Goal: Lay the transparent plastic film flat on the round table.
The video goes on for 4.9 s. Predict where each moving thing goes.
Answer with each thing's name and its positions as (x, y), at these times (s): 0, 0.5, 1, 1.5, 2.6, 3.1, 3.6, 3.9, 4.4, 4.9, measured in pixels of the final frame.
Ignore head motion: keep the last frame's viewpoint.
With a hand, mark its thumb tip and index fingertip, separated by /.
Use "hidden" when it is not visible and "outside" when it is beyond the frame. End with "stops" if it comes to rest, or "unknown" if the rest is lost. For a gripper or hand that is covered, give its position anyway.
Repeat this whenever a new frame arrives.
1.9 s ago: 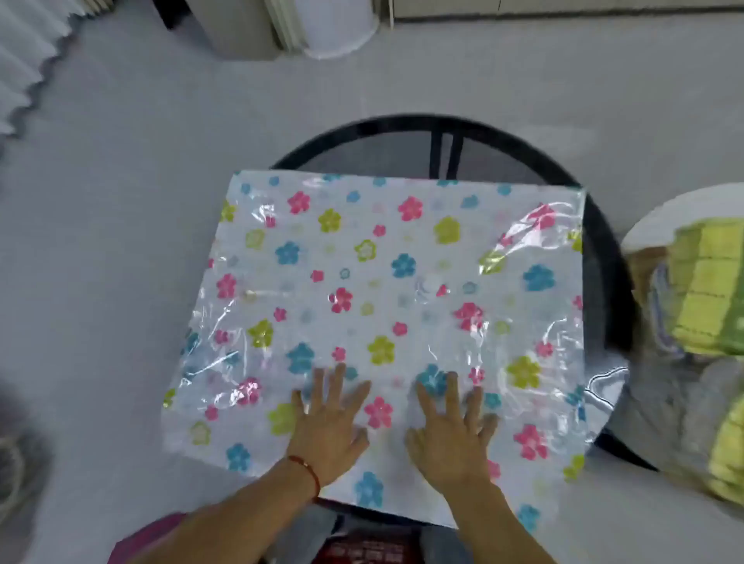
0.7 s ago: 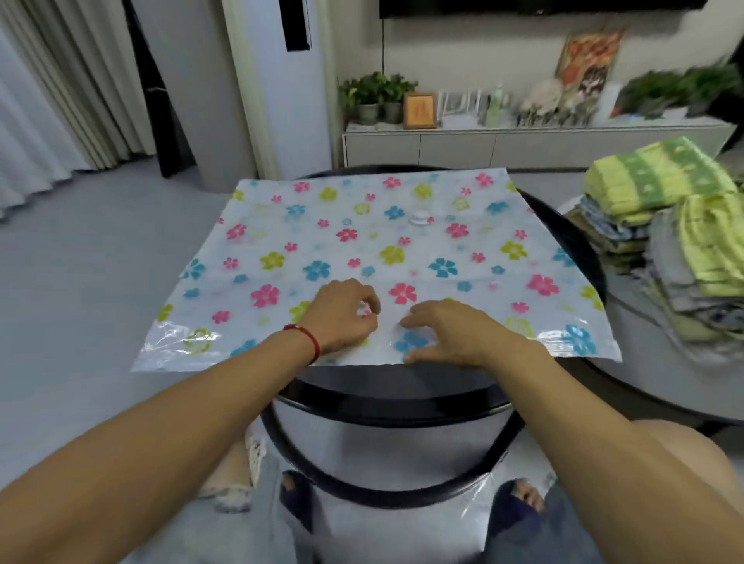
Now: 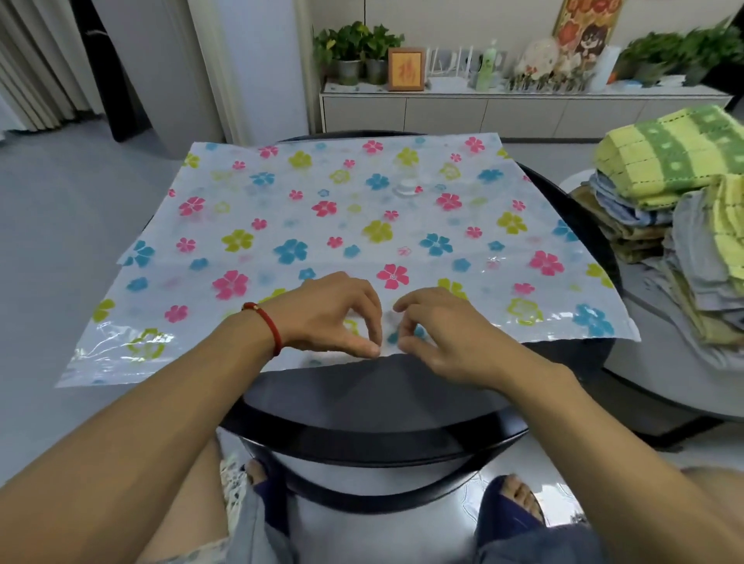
flower-print plastic storage bag: (355, 247) (350, 241) (349, 240) (347, 229) (334, 237) (325, 246) (331, 254) (331, 255) (333, 255) (366, 248)
left hand: (384, 350)/(378, 345) (375, 321)/(374, 328) (384, 314)/(394, 302) (368, 257)/(377, 253) (401, 310)/(449, 287) (428, 302)/(417, 282) (444, 285)/(453, 236) (445, 288)/(448, 225) (432, 311)/(441, 247) (324, 312)/(391, 281)
right hand: (398, 338)/(407, 344) (400, 316)/(404, 347) (387, 308)/(384, 332) (395, 351)/(404, 384) (452, 333)/(437, 322) (499, 323)/(477, 271) (517, 338)/(530, 287) (532, 329)/(527, 274) (546, 329)/(542, 282) (389, 365)/(376, 357)

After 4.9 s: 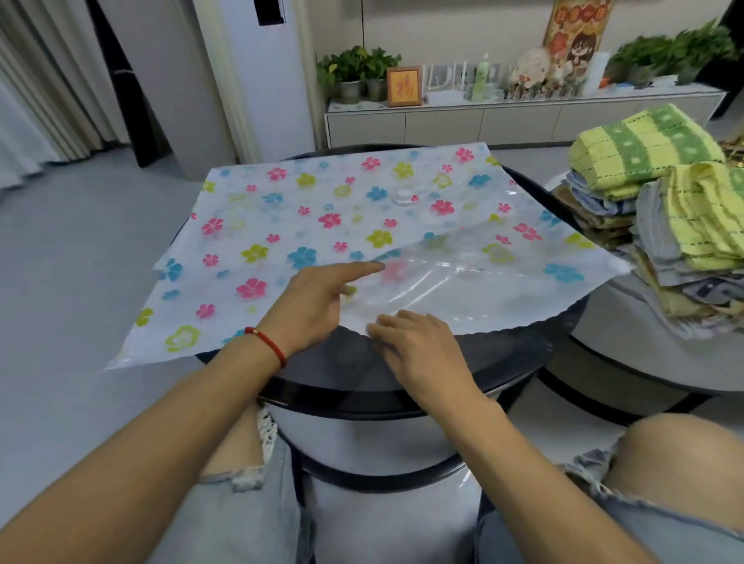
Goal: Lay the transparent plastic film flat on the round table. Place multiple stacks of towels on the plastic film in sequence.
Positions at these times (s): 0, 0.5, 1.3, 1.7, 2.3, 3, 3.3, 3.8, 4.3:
flower-print plastic storage bag: (360, 244) (369, 246) (399, 250) (397, 243) (393, 246) (399, 245) (386, 247) (347, 260) (337, 264)
left hand: (324, 295)/(378, 267) (321, 311)/(353, 286) (292, 281)/(315, 272) (292, 297)/(312, 246) (254, 303)/(276, 233) (214, 249)/(252, 230) (344, 254)/(384, 232) (390, 242)/(399, 171) (446, 249)/(427, 175)
right hand: (379, 338)/(370, 334) (388, 323)/(379, 325) (342, 336)/(331, 345) (314, 347)/(277, 305) (267, 350)/(233, 316) (315, 340)/(297, 336) (385, 309)/(406, 282) (418, 308)/(436, 276) (641, 236)/(627, 224)

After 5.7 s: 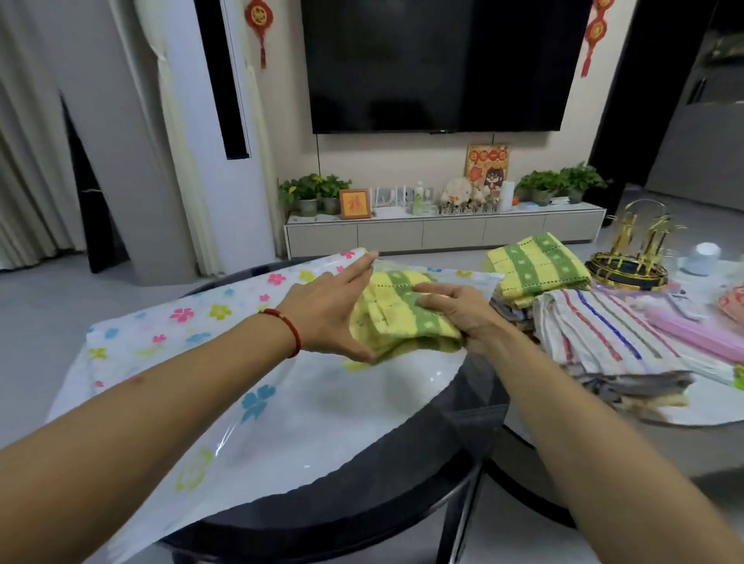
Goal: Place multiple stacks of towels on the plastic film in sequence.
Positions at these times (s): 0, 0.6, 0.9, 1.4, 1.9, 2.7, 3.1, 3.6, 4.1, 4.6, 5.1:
flower-print plastic storage bag: (273, 372) (297, 357) (296, 349) (271, 366) (317, 350) (259, 373) (295, 365) (288, 369) (263, 365) (306, 362) (267, 376)
yellow-green patterned towel: (405, 312) (390, 303) (387, 298) (372, 298) stops
yellow-green patterned towel: (537, 265) (537, 265) (537, 265) (537, 265) (525, 266) (476, 341) (323, 344) (305, 336) (301, 334) (296, 331) (291, 328)
white towel with red and blue stripes: (607, 331) (607, 331) (607, 331) (607, 331) (607, 331) (607, 331) (607, 331) (607, 331) (607, 331) (588, 328) (556, 358)
left hand: (377, 360)/(381, 264) (369, 365)/(379, 269) (368, 370)/(377, 272) (382, 358)/(388, 290) (392, 357)/(395, 290) (358, 331)/(370, 255) (351, 309)/(359, 232) (338, 327)/(353, 247) (362, 348)/(372, 273) (388, 345)/(390, 275) (357, 409)/(353, 375)
right hand: (416, 308)/(412, 296) (379, 306)/(401, 293) (372, 311)/(373, 305) (473, 312)/(468, 307) (546, 270)/(553, 250) (485, 309)/(464, 295) (325, 367)/(335, 352) (320, 346)/(318, 338) (429, 351)/(417, 352) (617, 333)/(619, 308) (559, 334)/(535, 319)

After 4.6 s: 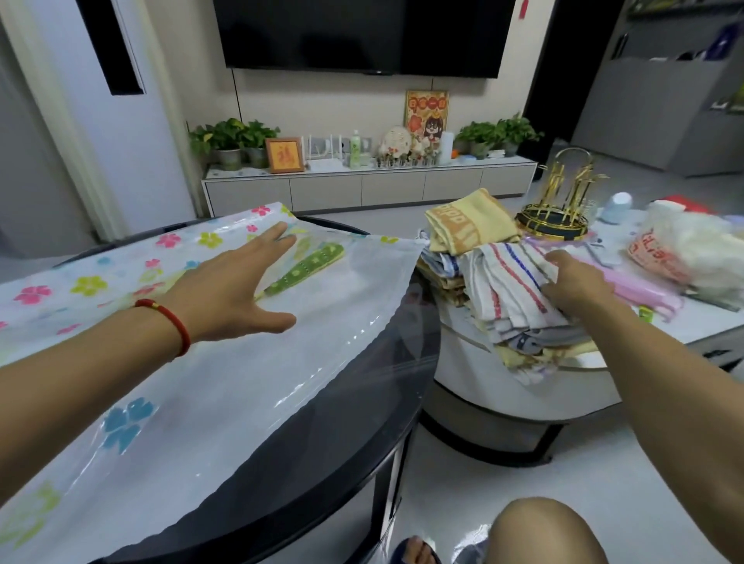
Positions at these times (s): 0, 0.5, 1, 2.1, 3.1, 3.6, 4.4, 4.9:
flower-print plastic storage bag: (186, 349) (129, 373) (119, 355) (147, 348) (185, 357) (145, 356) (141, 327) (126, 352)
white towel with red and blue stripes: (517, 283) (478, 327) (125, 392) (15, 398) (49, 357) stops
gray towel: hidden hidden (499, 317) (499, 317) (524, 300) (496, 333) (280, 241) (276, 254)
left hand: (296, 319)/(297, 233) (258, 399)/(254, 357) (130, 394)/(150, 255) (88, 411)/(119, 257) (302, 342)/(312, 281) (298, 293)/(289, 223) (236, 223)/(255, 154) (259, 281)/(286, 212)
right hand: (544, 286)/(547, 260) (487, 293)/(463, 277) (212, 342)/(196, 304) (89, 401)/(86, 384) (540, 295)/(547, 273) (491, 289)/(491, 293) (276, 261)/(294, 241) (348, 286)/(336, 285)

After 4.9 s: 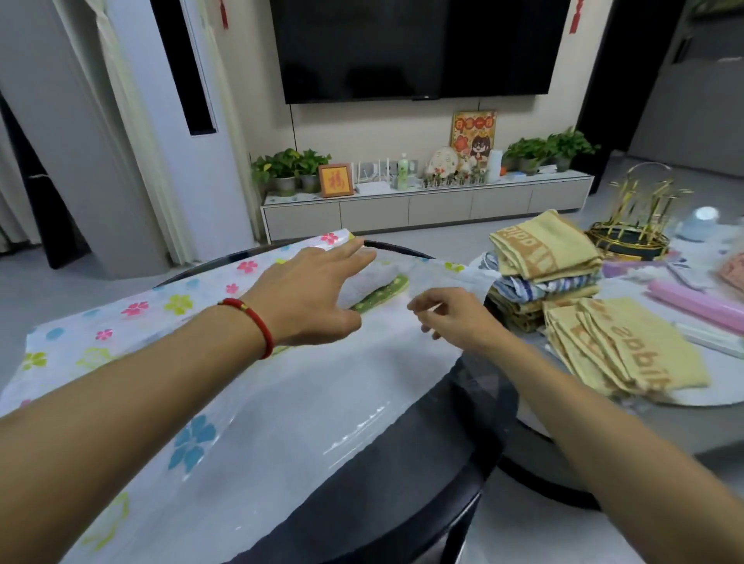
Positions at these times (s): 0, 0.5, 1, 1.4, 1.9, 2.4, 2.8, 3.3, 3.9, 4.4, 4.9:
flower-print plastic storage bag: (238, 378) (302, 363) (299, 368) (233, 406) (237, 398) (229, 397) (235, 393) (314, 365) (278, 380) (228, 397) (236, 361)
yellow towel with orange lettering: (625, 345) (611, 345) (621, 356) (599, 432) (256, 366) (260, 319) (261, 321) stops
green and white striped towel: hidden hidden hidden hidden (602, 348) (602, 348) (602, 348) (598, 346) (626, 348) (415, 432) (123, 383)
left hand: (355, 312)/(376, 244) (394, 344)/(423, 281) (370, 358)/(400, 319) (300, 415)/(314, 321) (252, 379)/(275, 243) (258, 372)/(275, 245) (335, 380)/(344, 299) (393, 390)/(402, 336) (343, 392)/(357, 340) (264, 369)/(284, 289) (216, 343)/(236, 226)
right hand: (425, 314)/(412, 312) (652, 342)/(666, 320) (623, 354)/(621, 317) (576, 370)/(534, 343) (266, 328)/(247, 306) (292, 332)/(292, 307) (445, 356)/(435, 356) (624, 343)/(637, 335) (636, 337)/(614, 306) (433, 372)/(398, 345) (138, 365)/(162, 339)

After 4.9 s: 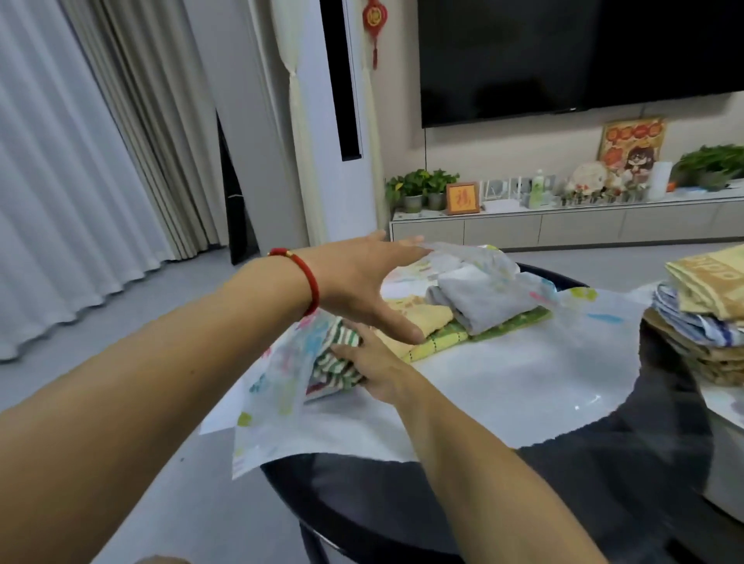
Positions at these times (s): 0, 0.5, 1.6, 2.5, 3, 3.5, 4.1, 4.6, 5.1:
flower-print plastic storage bag: (430, 355) (429, 380) (453, 360) (404, 381) (408, 368) (473, 343) (474, 352) (392, 382) (422, 397)
green and white striped towel: (325, 358) (348, 377) stops
white towel with pastel stripes: outside outside outside (549, 357) (558, 356) stops
yellow towel with orange lettering: (711, 283) (711, 283) (711, 283) (711, 283) (711, 283) (733, 282) outside (738, 367) (445, 368)
left hand: (424, 338)/(433, 245) (451, 380)/(464, 306) (550, 392)/(568, 349) (587, 339)/(551, 294) (587, 370)/(557, 327) (611, 375)/(587, 334) (562, 376)/(562, 322) (470, 382)/(474, 313) (461, 347)/(468, 271)
right hand: (329, 347)/(339, 329) (453, 388)/(439, 377) outside (571, 384)/(580, 351) (629, 371)/(603, 373) outside outside outside/(715, 303) (464, 393)/(461, 376)

